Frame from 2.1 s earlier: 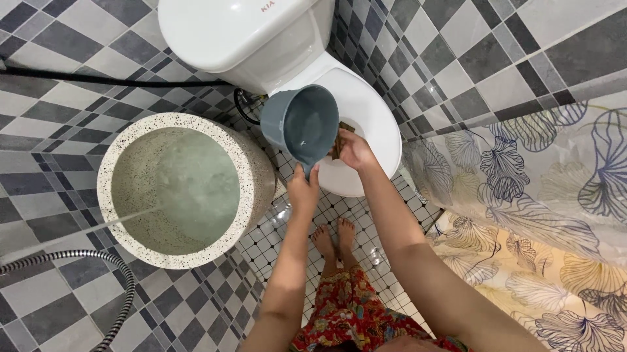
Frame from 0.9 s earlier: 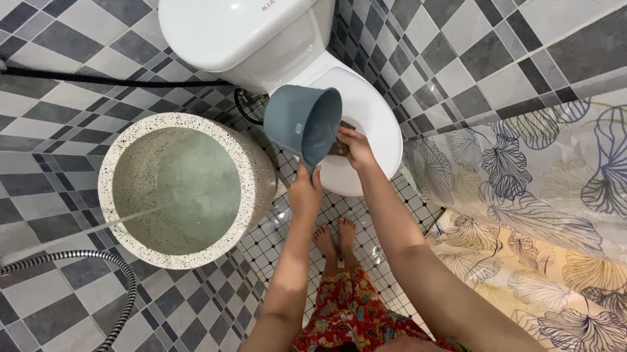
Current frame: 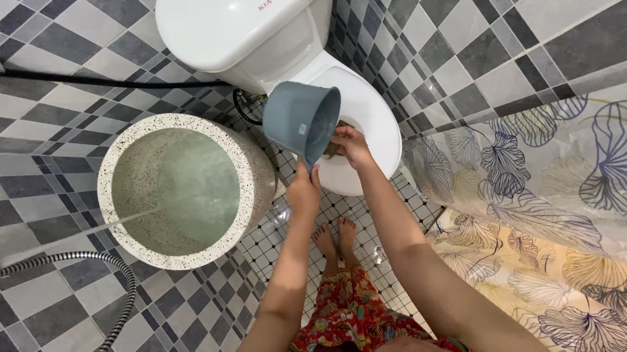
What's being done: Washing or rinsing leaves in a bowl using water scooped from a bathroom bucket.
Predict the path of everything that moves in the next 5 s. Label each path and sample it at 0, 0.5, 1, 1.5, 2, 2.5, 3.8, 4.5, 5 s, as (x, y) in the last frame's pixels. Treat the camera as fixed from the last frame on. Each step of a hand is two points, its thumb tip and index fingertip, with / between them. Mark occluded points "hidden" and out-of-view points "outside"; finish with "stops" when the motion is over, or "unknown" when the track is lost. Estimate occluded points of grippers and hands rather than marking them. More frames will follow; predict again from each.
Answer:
blue-gray plastic water dipper: (303, 119) (320, 117) (286, 120) (286, 125) (280, 125) (242, 145) (84, 242) (91, 246) (87, 241)
bunch of green and brown leaves: (337, 142) (338, 142) (338, 143) (343, 143) (343, 145) (339, 148) (327, 163) stops
left hand: (316, 165)/(298, 154) (321, 165)/(305, 151) (309, 161)/(305, 161) (308, 163)/(307, 169) (303, 163)/(303, 169) (269, 180)/(273, 189) (114, 256)/(133, 248) stops
right hand: (333, 137)/(334, 131) (333, 139)/(333, 131) (348, 147)/(352, 142) (348, 162)/(339, 155) (344, 156)/(338, 150) (330, 158)/(329, 156) (305, 171)/(302, 172) (317, 171)/(315, 172) (320, 170)/(317, 170)

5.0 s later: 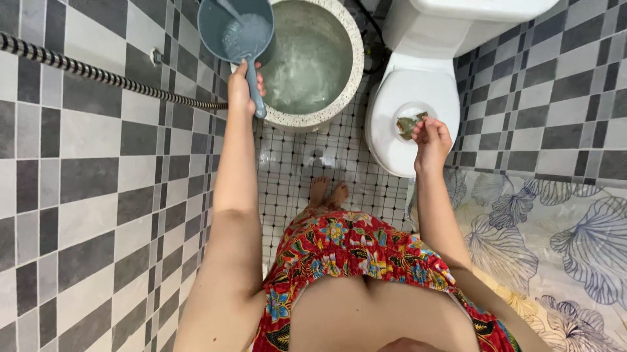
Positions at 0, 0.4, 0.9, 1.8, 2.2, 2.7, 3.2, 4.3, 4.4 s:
right hand: (430, 120)/(427, 119) (431, 111)/(426, 111) (428, 104)/(423, 101) (429, 109)/(424, 106) (433, 109)/(428, 106) (436, 110)/(431, 107) (440, 113)/(436, 110) (443, 117)/(439, 114) (444, 116)/(440, 113)

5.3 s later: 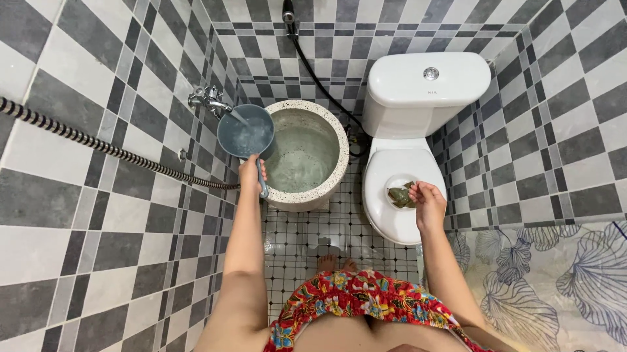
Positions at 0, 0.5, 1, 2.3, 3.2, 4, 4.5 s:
blue-gray plastic water dipper: (246, 132) (253, 133) (306, 135) (391, 161) (393, 160) (406, 156) (404, 156)
bunch of green and brown leaves: (401, 196) (401, 196) (401, 196) (400, 193) (411, 185) stops
left hand: (257, 152)/(262, 160) (264, 152)/(267, 163) (305, 159)/(305, 169) (381, 183)/(378, 189) (383, 182)/(381, 188) (394, 180)/(391, 187) (395, 181)/(386, 187)
right hand: (423, 183)/(419, 181) (426, 189)/(421, 187) (425, 201)/(422, 200) (412, 190)/(411, 187) (422, 174)/(426, 170) (420, 181)/(422, 176) (415, 181)/(417, 177)

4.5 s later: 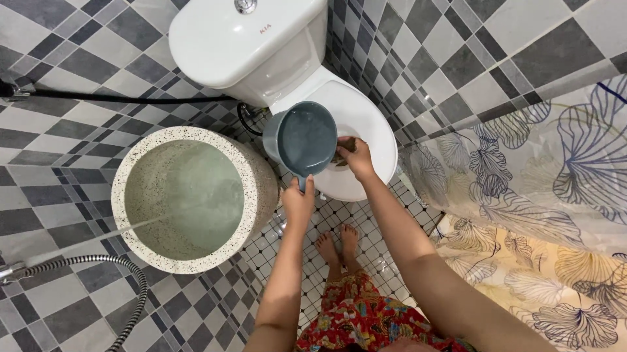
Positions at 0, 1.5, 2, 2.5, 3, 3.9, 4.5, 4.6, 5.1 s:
left hand: (311, 177)/(308, 187) (316, 175)/(311, 181) (315, 172)/(310, 180) (321, 168)/(315, 172) (316, 169)/(312, 174) (317, 171)/(313, 176) (318, 174)/(309, 179) (318, 175)/(310, 180) (313, 170)/(310, 173)
right hand: (338, 147)/(337, 140) (335, 147)/(335, 134) (339, 135)/(334, 126) (340, 140)/(334, 131) (354, 121)/(343, 145) (347, 126)/(333, 133) (339, 141)/(337, 136) (340, 141)/(337, 140) (346, 131)/(344, 140)

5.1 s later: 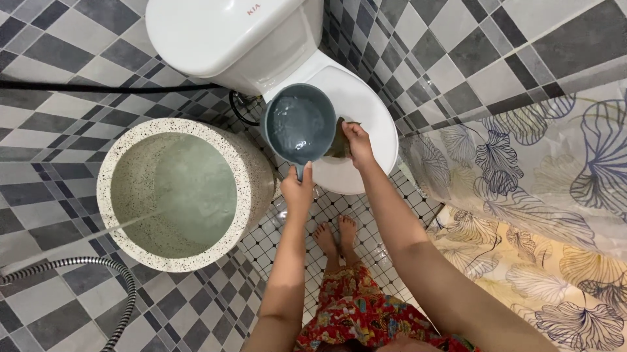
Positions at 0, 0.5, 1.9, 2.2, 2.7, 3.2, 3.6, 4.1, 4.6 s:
blue-gray plastic water dipper: (299, 124) (285, 129) (282, 131) (283, 133) (289, 134) (298, 130) (303, 124) (296, 123) (296, 123)
bunch of green and brown leaves: (339, 140) (338, 141) (352, 132) (351, 130) (341, 135) (344, 135) (347, 134) (341, 137) (344, 132)
left hand: (309, 164)/(306, 167) (298, 165)/(301, 172) (295, 168)/(298, 175) (296, 170)/(298, 176) (300, 172)/(303, 180) (310, 170)/(307, 176) (316, 165)/(306, 169) (311, 164)/(306, 170) (311, 163)/(303, 172)
right hand: (344, 122)/(342, 131) (345, 136)/(351, 130) (328, 149)/(325, 145) (325, 139)/(328, 138) (346, 123)/(345, 122) (350, 125)/(348, 124) (339, 132)/(339, 126) (339, 125)/(337, 123) (335, 125)/(332, 125)

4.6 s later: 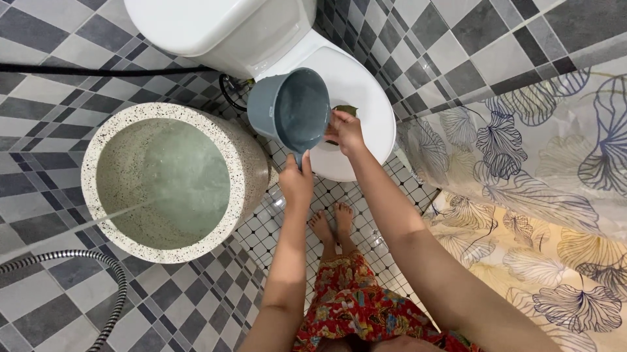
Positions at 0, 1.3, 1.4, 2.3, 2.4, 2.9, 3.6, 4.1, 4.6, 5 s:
blue-gray plastic water dipper: (291, 110) (295, 108) (293, 108) (291, 108) (290, 109) (299, 106) (293, 114) (288, 120) (289, 112) (304, 98)
left hand: (307, 152)/(299, 161) (309, 151)/(303, 154) (307, 151)/(303, 154) (307, 151)/(301, 154) (307, 152)/(299, 159) (312, 150)/(306, 151) (305, 154)/(304, 158) (301, 159)/(301, 165) (307, 155)/(298, 156) (317, 146)/(309, 149)
right hand: (331, 112)/(329, 112) (337, 111)/(328, 113) (332, 115)/(324, 112) (328, 125)/(326, 118) (326, 123)/(325, 120) (331, 130)/(329, 123) (347, 130)/(350, 124) (355, 142)/(359, 131) (353, 136)/(356, 120) (354, 131)/(355, 115)

